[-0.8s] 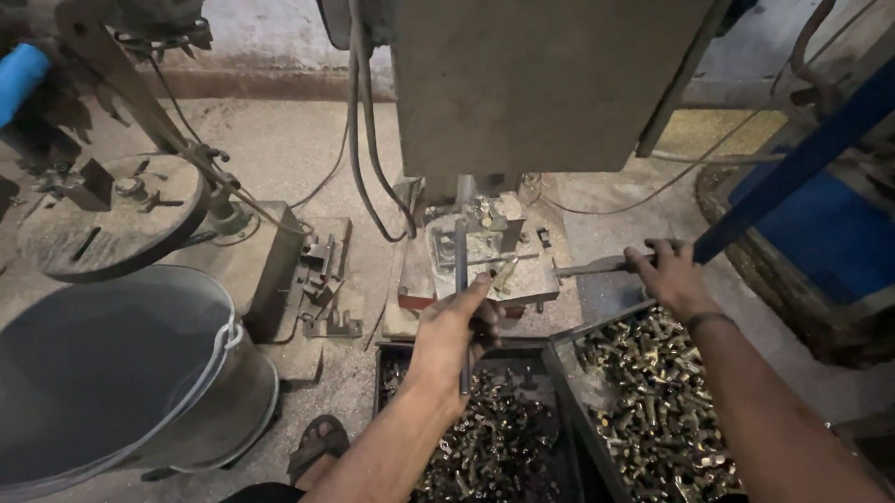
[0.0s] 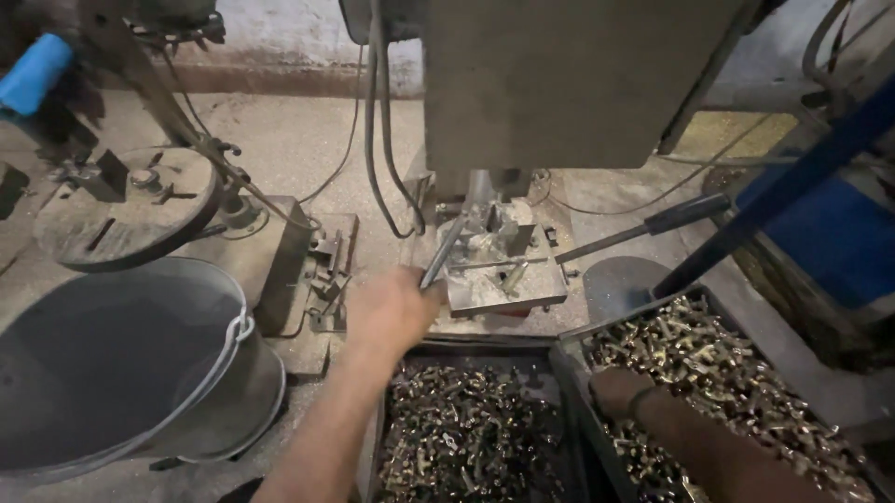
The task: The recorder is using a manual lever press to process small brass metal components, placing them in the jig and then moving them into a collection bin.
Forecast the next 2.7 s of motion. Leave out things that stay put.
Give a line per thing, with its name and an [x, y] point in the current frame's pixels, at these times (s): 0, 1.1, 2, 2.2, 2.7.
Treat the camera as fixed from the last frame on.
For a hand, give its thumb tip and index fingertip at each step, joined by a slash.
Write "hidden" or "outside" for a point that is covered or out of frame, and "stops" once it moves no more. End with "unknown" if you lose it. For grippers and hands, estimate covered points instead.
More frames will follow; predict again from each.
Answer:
steel clamp lever rod: [432, 272] [442, 278] [468, 284] stops
press lever with black grip: [646, 228] [646, 228] [638, 245] [640, 259] [643, 251]
left hand: [444, 287]/[423, 294] [465, 303]/[445, 318] [490, 288]/[491, 316] [490, 285]/[495, 311] [489, 290]/[497, 309]
right hand: [603, 401]/[603, 398] [486, 235]/[496, 230] [644, 230]/[671, 214] [637, 248]/[664, 233] [707, 215]/[707, 221]

